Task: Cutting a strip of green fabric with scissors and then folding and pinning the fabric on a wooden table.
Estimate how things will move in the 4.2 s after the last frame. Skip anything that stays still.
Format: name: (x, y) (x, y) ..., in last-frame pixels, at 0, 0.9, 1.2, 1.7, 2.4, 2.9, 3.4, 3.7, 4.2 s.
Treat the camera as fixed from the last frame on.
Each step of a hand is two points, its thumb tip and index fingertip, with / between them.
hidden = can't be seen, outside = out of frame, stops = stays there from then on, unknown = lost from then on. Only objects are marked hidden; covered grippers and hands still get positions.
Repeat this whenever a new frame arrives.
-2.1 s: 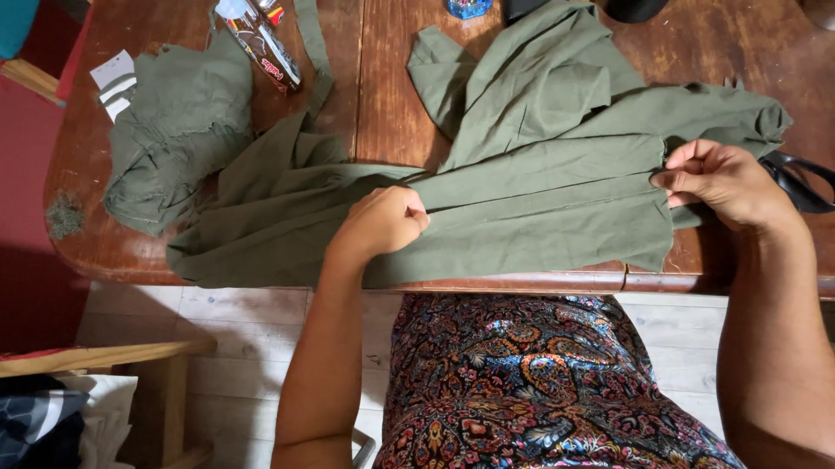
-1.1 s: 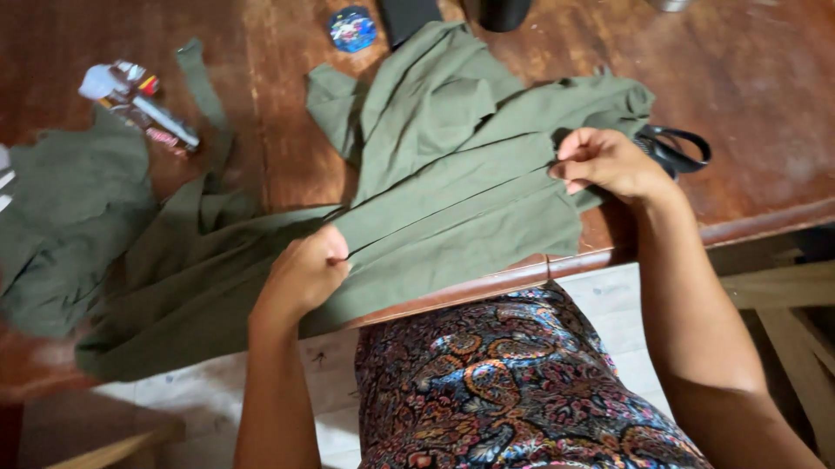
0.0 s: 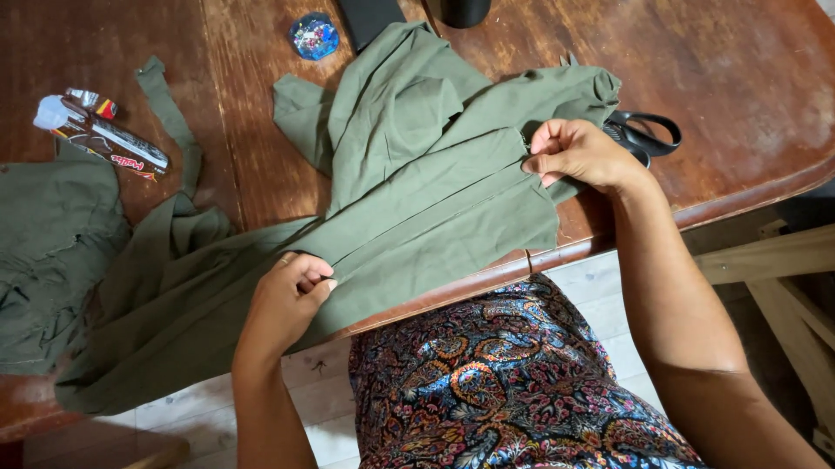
left hand: (330, 287)/(330, 274) (331, 287)/(327, 271) (331, 288)/(325, 271) (331, 287)/(325, 271) (322, 270)/(321, 264) (325, 283)/(328, 279) (323, 276)/(332, 263) (327, 281)/(335, 263) (328, 281)/(341, 266)

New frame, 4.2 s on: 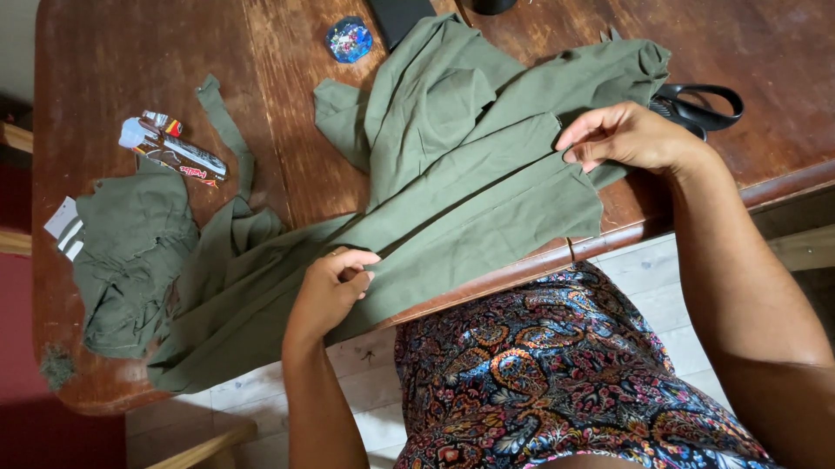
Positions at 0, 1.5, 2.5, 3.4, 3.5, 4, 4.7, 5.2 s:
large green garment: (428, 197) (423, 197) (422, 199) (425, 200) (425, 201) (412, 202) stops
left hand: (369, 274)/(381, 260) (382, 272)/(374, 276) (370, 274)/(376, 270) (491, 296)/(443, 242) (493, 295)/(440, 239) (449, 288)/(409, 245) (361, 278)/(365, 298) (375, 287)/(372, 277)
right hand: (572, 157)/(560, 149) (571, 162)/(560, 140) (574, 167)/(576, 141) (509, 250)/(519, 180) stops

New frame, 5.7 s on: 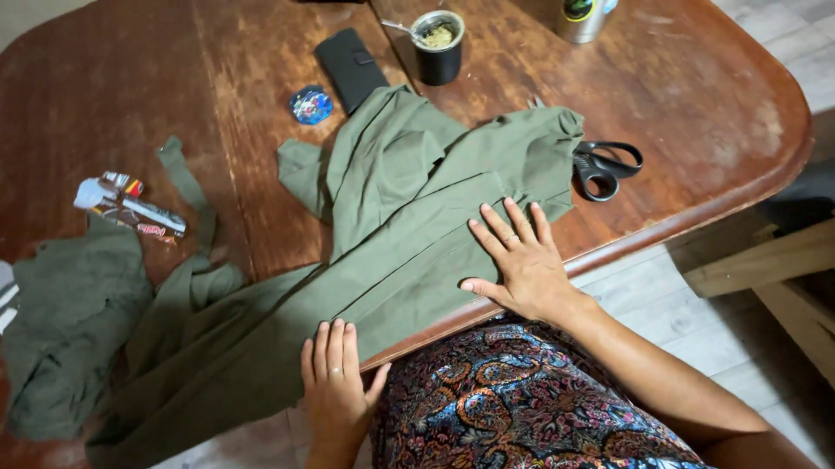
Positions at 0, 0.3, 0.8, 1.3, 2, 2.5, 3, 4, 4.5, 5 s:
black-handled scissors: (596, 164) (596, 164) (596, 164) (596, 164) (596, 164) (596, 164) (596, 164) (596, 164) (596, 164) (611, 154)
left hand: (389, 361)/(349, 326) (392, 356)/(346, 326) (394, 356)/(345, 328) (397, 355)/(348, 326) (398, 355)/(348, 326) (398, 355)/(348, 326) (399, 355)/(348, 327) (398, 355)/(348, 326) (398, 357)/(348, 327) (358, 344)/(346, 330)
right hand: (464, 286)/(471, 220) (476, 320)/(492, 314) (482, 279)/(497, 262) (489, 263)/(507, 198) (488, 262)/(508, 199) (488, 263)/(507, 199) (488, 262)/(507, 200) (489, 263)/(507, 200) (496, 259)/(513, 195) (603, 174)/(608, 163)

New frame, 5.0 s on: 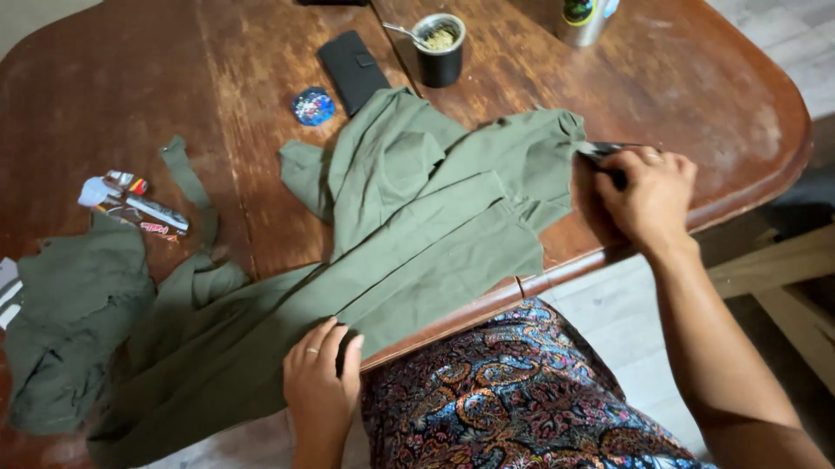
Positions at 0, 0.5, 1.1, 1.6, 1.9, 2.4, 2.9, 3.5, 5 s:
large green garment: (378, 248) (290, 326) (322, 303) (305, 305) (334, 293) (372, 273) (385, 283) (355, 156) (441, 228)
black-handled scissors: (611, 156) (625, 124) (649, 129) (666, 132) (678, 142) stops
small thread snips: hidden (603, 113) (618, 101) (627, 93) stops
left hand: (357, 342)/(345, 328) (340, 340)/(327, 323) (340, 352)/(332, 325) (280, 343)/(264, 329) (301, 282)/(302, 278) (370, 249)/(370, 243) (318, 154)/(323, 147) (24, 61)/outside (340, 328)/(337, 332)
right hand: (602, 176)/(608, 165) (623, 165)/(614, 152) (438, 275)/(426, 268) (634, 91)/(654, 81) (537, 115)/(558, 87) (413, 156)/(411, 148) (466, 377)/(482, 339) (421, 166)/(385, 140) (659, 123)/(661, 112)

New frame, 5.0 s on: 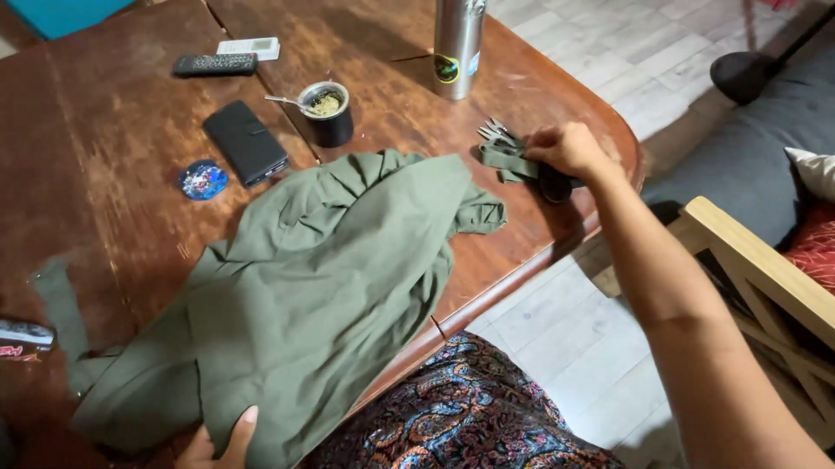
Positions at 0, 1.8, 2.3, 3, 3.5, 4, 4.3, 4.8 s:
large green garment: (320, 293) (222, 214) (222, 214) (273, 255) (307, 223) (305, 232) (307, 240) (314, 250)
black mate cup with straw: (326, 113) (326, 113) (326, 113) (326, 113) (326, 113) (371, 91) (358, 84) (391, 91)
phone in black flip case: (245, 142) (245, 142) (245, 142) (245, 142) (245, 142) (245, 142) (245, 142) (227, 126)

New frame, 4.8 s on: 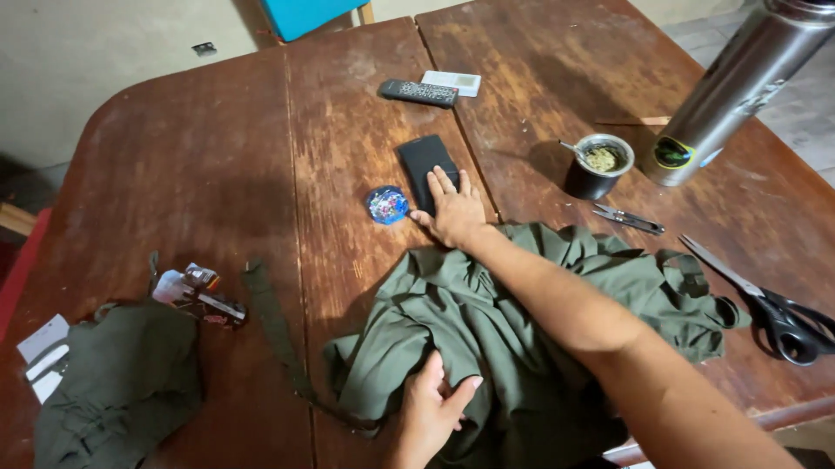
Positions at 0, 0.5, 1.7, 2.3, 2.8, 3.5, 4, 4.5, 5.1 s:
left hand: (477, 380)/(449, 385) (477, 380)/(448, 383) (378, 210)/(367, 220) (411, 176)/(403, 168) (408, 174)/(399, 162) (409, 175)/(396, 160) (407, 175)/(396, 161) (407, 179)/(397, 159) (415, 182)/(402, 158)
right hand: (411, 212)/(431, 174) (414, 207)/(459, 168) (460, 169)/(460, 156) (462, 174)/(460, 158) (469, 173)/(464, 151) (468, 175)/(462, 152) (467, 175)/(459, 154) (471, 176)/(480, 160) (468, 172)/(472, 164)

